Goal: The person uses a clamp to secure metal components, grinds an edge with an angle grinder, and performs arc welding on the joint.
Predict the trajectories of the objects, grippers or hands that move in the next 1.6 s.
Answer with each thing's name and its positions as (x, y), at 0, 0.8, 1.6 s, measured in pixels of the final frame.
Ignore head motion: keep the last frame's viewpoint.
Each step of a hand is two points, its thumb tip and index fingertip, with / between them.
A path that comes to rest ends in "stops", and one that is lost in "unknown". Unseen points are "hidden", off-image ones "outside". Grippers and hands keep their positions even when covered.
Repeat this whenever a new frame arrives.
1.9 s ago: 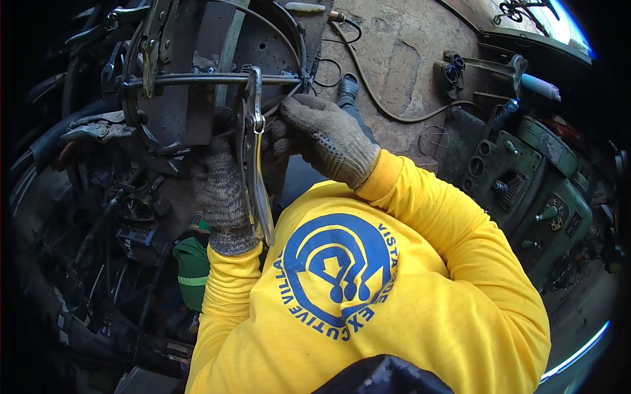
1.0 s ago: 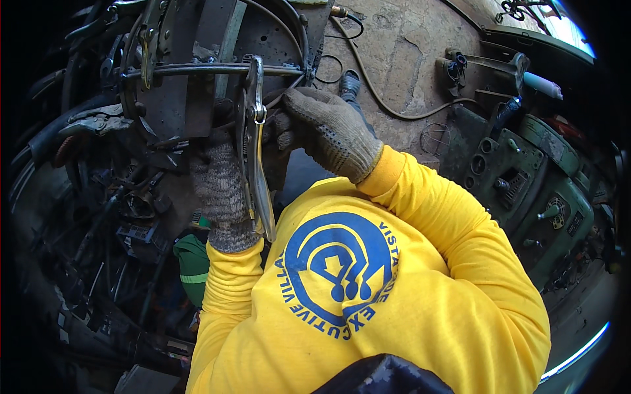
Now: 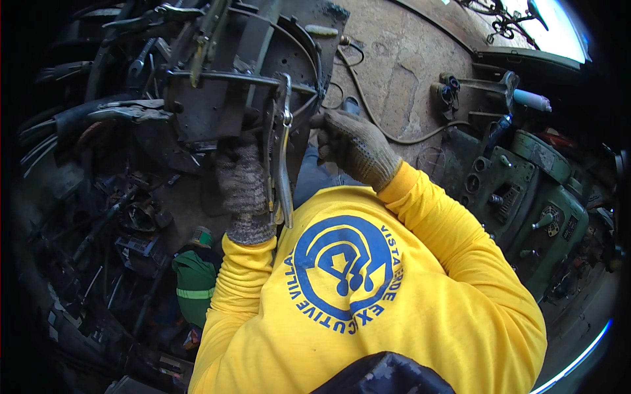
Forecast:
left hand: (252, 133)/(256, 124) (266, 136)/(258, 117) (259, 147)/(250, 126)

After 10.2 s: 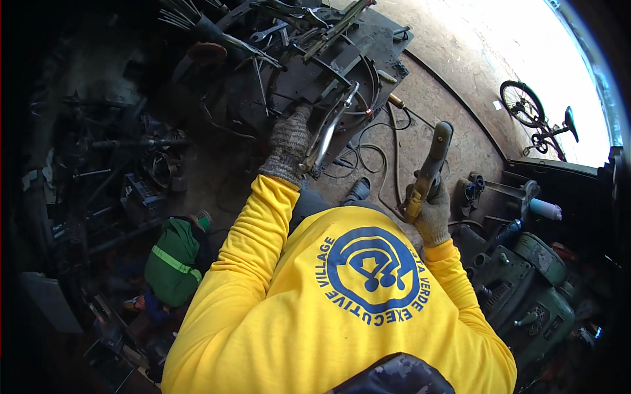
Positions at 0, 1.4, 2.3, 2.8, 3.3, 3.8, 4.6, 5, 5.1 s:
welding electrode holder: (430, 167) (338, 96) (343, 68) (337, 71) (340, 72) (333, 76) (328, 77) (319, 81) (319, 83)
left hand: (316, 125)/(310, 105) (348, 130)/(344, 103) (337, 118)/(327, 95) (336, 118)/(325, 94) (333, 115)/(323, 93) (338, 119)/(326, 94) (336, 117)/(324, 94) stops
right hand: (406, 192)/(418, 176) (354, 138)/(350, 86) (369, 75)/(335, 49) (366, 79)/(332, 54) (353, 57)/(344, 58) (354, 71)/(340, 62) (361, 82)/(321, 57) (356, 84)/(311, 59) (356, 84)/(311, 60)

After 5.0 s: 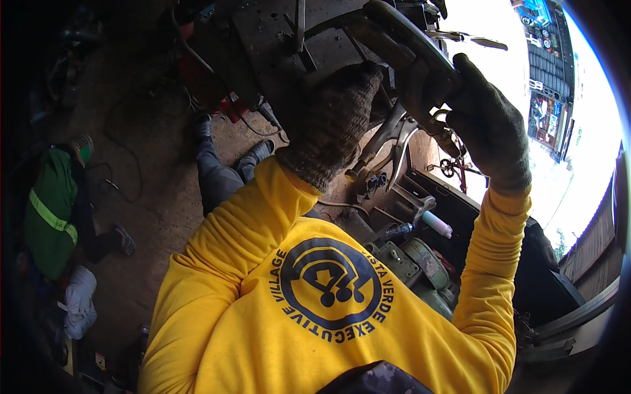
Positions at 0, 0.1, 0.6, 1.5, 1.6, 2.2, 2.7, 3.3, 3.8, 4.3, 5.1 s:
welding electrode holder: (422, 73) (421, 74) (422, 72) (422, 75) (420, 77) (419, 77) (439, 64) (423, 69) (419, 71) (415, 70) (424, 60)
left hand: (367, 99)/(378, 68) (368, 99)/(378, 69) (369, 94)/(379, 69) (368, 98)/(378, 69) (368, 98)/(379, 69) (365, 99)/(375, 63) (367, 85)/(374, 58) (367, 94)/(376, 69) (367, 98)/(376, 67) (363, 85)/(372, 60) (365, 79)/(375, 58)
right hand: (453, 112)/(461, 61) (453, 112)/(462, 63) (450, 113)/(460, 62) (450, 114)/(456, 64) (450, 115)/(455, 64) (448, 117)/(457, 67) (454, 106)/(462, 59) (453, 97)/(453, 62) (442, 107)/(444, 66) (449, 112)/(450, 67) (456, 106)/(456, 56)

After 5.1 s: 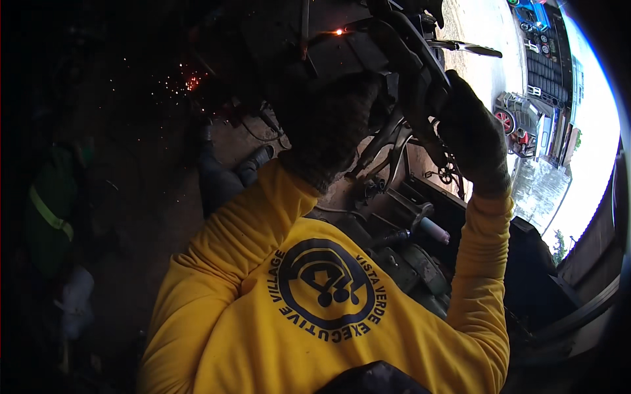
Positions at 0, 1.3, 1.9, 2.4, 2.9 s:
welding electrode holder: (421, 81) (415, 82) (423, 80) (428, 79) (457, 110)
left hand: (367, 98)/(377, 78) (365, 108)/(376, 81) (369, 106)/(376, 81) (368, 102)/(375, 79) (373, 112)/(378, 88)
right hand: (449, 123)/(451, 78) (444, 121)/(443, 75) (444, 121)/(449, 77) (451, 123)/(454, 78) (465, 150)/(479, 114)

